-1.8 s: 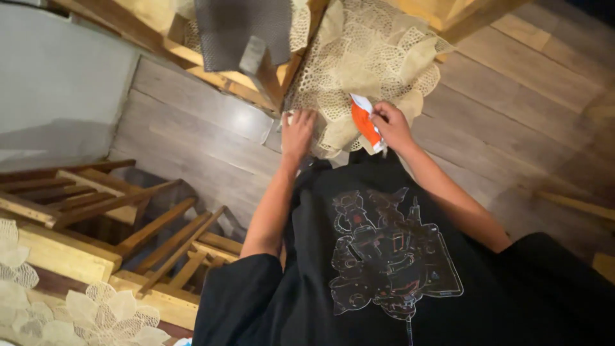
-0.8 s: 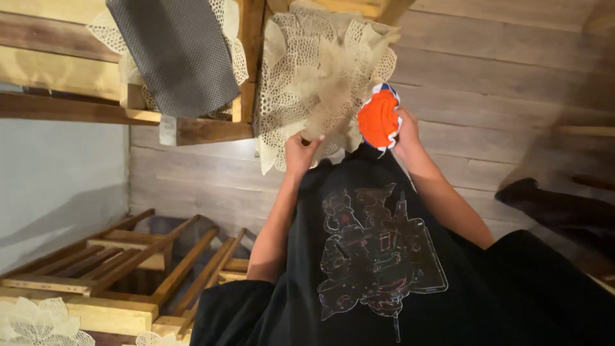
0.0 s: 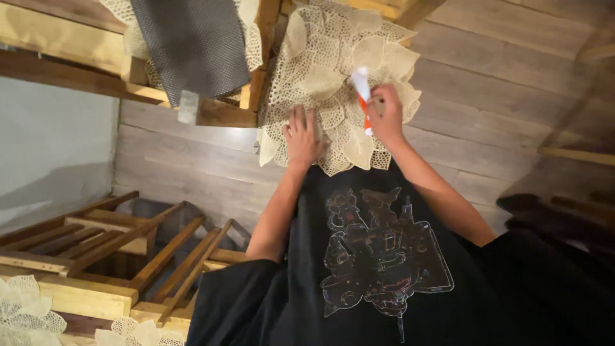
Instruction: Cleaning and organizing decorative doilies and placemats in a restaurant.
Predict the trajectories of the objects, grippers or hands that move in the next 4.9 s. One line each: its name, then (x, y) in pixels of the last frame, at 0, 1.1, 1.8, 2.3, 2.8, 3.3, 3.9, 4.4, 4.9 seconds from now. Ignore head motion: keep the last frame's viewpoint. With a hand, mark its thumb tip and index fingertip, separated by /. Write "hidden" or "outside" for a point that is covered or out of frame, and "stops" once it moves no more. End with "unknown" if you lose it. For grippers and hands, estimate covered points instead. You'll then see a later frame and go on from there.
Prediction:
orange and white cleaning cloth: (363, 96) (399, 98) (347, 88) (358, 73) (377, 66) (356, 74) (339, 58) (355, 52) (363, 75)
cream flower-shaped lace doily: (344, 101) (372, 54) (337, 75) (365, 57) stops
left hand: (327, 140)/(311, 108) (314, 104)/(319, 102) (284, 123)/(266, 113) (340, 122)/(331, 94) (363, 118)/(338, 79) (324, 128)/(305, 109) (341, 111)/(321, 92) (334, 114)/(325, 108) (336, 115)/(327, 115)
right hand: (371, 103)/(374, 96) (416, 97)/(413, 96) (354, 102)/(353, 83) (348, 94)/(353, 62) (374, 88)/(370, 56) (365, 94)/(346, 72) (338, 79)/(329, 48) (350, 71)/(347, 39) (363, 97)/(359, 69)

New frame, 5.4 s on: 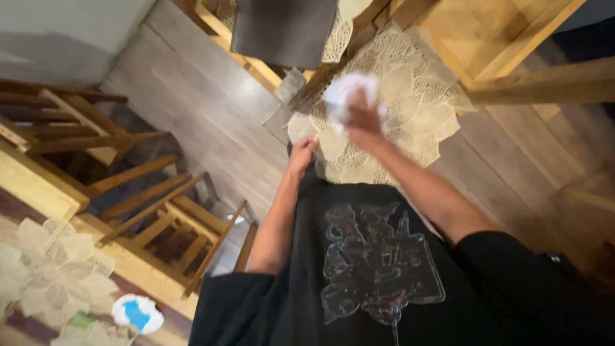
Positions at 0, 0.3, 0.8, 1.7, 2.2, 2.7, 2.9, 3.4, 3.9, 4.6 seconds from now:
orange and white cleaning cloth: (353, 102) (336, 126) (354, 141) (355, 164) (346, 162) (370, 145) (371, 139) (391, 131) (375, 142) (361, 113)
cream flower-shaped lace doily: (375, 117) (366, 126) (383, 121) (402, 119) stops
left hand: (317, 141)/(319, 143) (317, 142)/(318, 144) (328, 126)/(328, 125) (353, 157)/(353, 125) (338, 159)/(363, 145) (363, 144)/(370, 116) (354, 127)/(354, 101) (336, 134)/(338, 110) (352, 127)/(350, 101) (341, 127)/(345, 118)
right hand: (341, 126)/(349, 95) (332, 149)/(328, 122) (349, 156)/(353, 130) (365, 183)/(374, 159) (361, 180)/(355, 162) (353, 174)/(346, 158) (354, 161)/(358, 142) (377, 146)/(382, 130) (367, 167)/(354, 150) (359, 138)/(353, 111)

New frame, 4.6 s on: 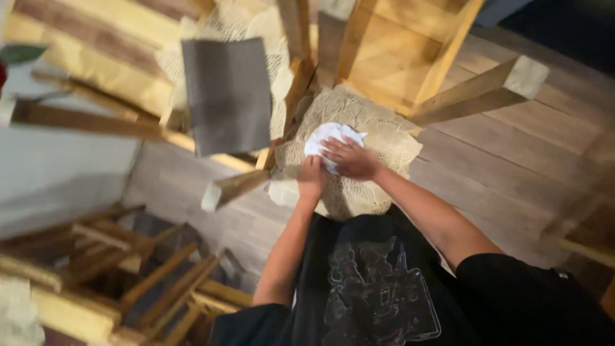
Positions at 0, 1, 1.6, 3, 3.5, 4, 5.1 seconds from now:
orange and white cleaning cloth: (332, 145) (370, 178) (406, 159) (365, 171) (324, 178) (350, 154) (458, 137)
cream flower-shaped lace doily: (346, 159) (346, 159) (356, 158) (344, 159) (346, 150) (370, 156) (385, 142)
left hand: (321, 163)/(321, 155) (356, 201)/(347, 185) (370, 185)/(359, 169) (320, 195)/(311, 188) (316, 189)/(317, 186) (330, 193)/(330, 199) (397, 160)/(368, 137)
right hand: (341, 166)/(325, 146) (381, 191)/(364, 185) (405, 151)/(398, 144) (378, 157)/(367, 143) (342, 166)/(328, 153) (361, 163)/(350, 142) (423, 152)/(407, 137)

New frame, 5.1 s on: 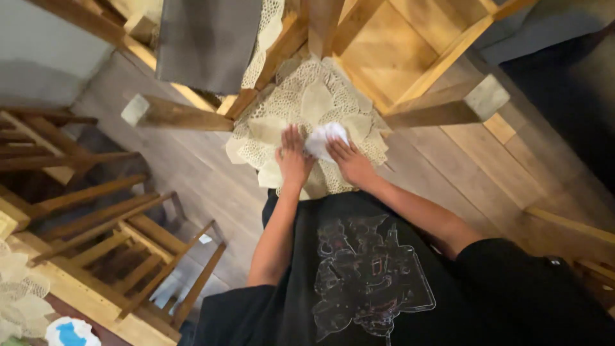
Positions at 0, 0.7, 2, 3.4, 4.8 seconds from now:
orange and white cleaning cloth: (327, 141) (298, 163) (324, 129) (395, 85) (395, 85)
cream flower-shaped lace doily: (309, 138) (334, 137) (299, 126) (323, 37) outside
left hand: (316, 159)/(293, 127) (284, 174)/(286, 173) (268, 152)/(267, 144) (280, 105)/(291, 85) outside
right hand: (340, 160)/(330, 141) (311, 176)/(298, 162) (326, 154)/(321, 135) (344, 87)/(331, 80) (346, 42)/(359, 18)

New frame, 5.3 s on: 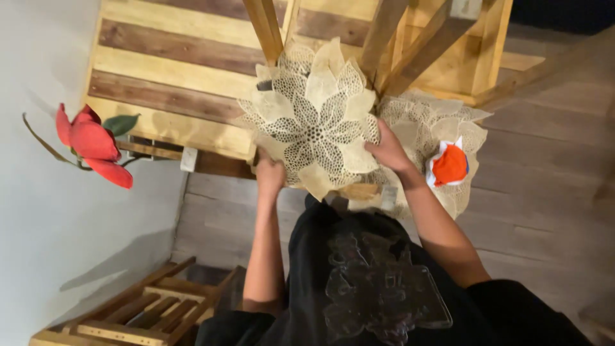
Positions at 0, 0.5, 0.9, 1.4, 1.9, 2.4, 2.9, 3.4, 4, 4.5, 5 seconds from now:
orange and white cleaning cloth: (448, 163) (448, 163) (448, 163) (448, 163) (455, 130) (446, 147) (432, 161) (440, 158) (447, 176) (461, 159) (481, 132)
cream flower-shaped lace doily: (313, 131) (314, 109) (301, 106) (315, 73) stops
cream flower-shaped lace doily: (429, 154) (429, 154) (429, 154) (429, 154) (429, 154) (429, 154) (413, 147) (412, 154) (426, 138) (438, 144) (425, 124)
left hand: (277, 158)/(270, 146) (344, 138)/(341, 117) (331, 150)/(325, 126) (345, 163)/(345, 175) (349, 177)/(349, 175) (360, 176)/(347, 177) (349, 189)/(338, 193) (368, 200)/(372, 204) (404, 171)/(403, 183) (438, 173)/(434, 175) (411, 181)/(402, 186)
right hand: (366, 144)/(367, 117) (340, 148)/(334, 138) (366, 149)/(361, 140) (398, 152)/(392, 147) (428, 147)/(431, 135) (417, 183)/(407, 161) (423, 164)/(418, 153) (428, 149)/(421, 145) (436, 167)/(431, 169) (457, 149)/(431, 144) (463, 124)/(448, 118)

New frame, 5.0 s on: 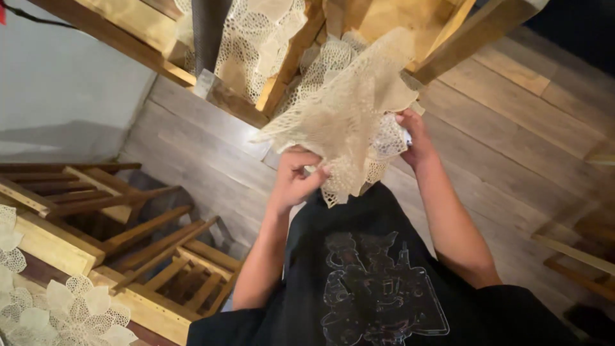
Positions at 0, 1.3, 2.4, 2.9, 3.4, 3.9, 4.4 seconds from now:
orange and white cleaning cloth: (396, 135) (393, 121) (358, 104) (391, 78) (371, 84) (389, 103) (381, 101)
cream flower-shaped lace doily: (344, 115) (342, 115) (393, 97) stops
left hand: (328, 171)/(320, 175) (298, 131)/(271, 111) (319, 110)/(311, 91) (364, 113)/(355, 73) (358, 125)/(344, 84) (350, 121)/(343, 82) (353, 132)/(329, 116)
right hand: (398, 119)/(386, 110) (409, 126)/(404, 112) (368, 99)/(368, 86) (367, 96)/(374, 66) (356, 102)/(360, 72) (377, 122)/(373, 94) (373, 122)/(369, 94)

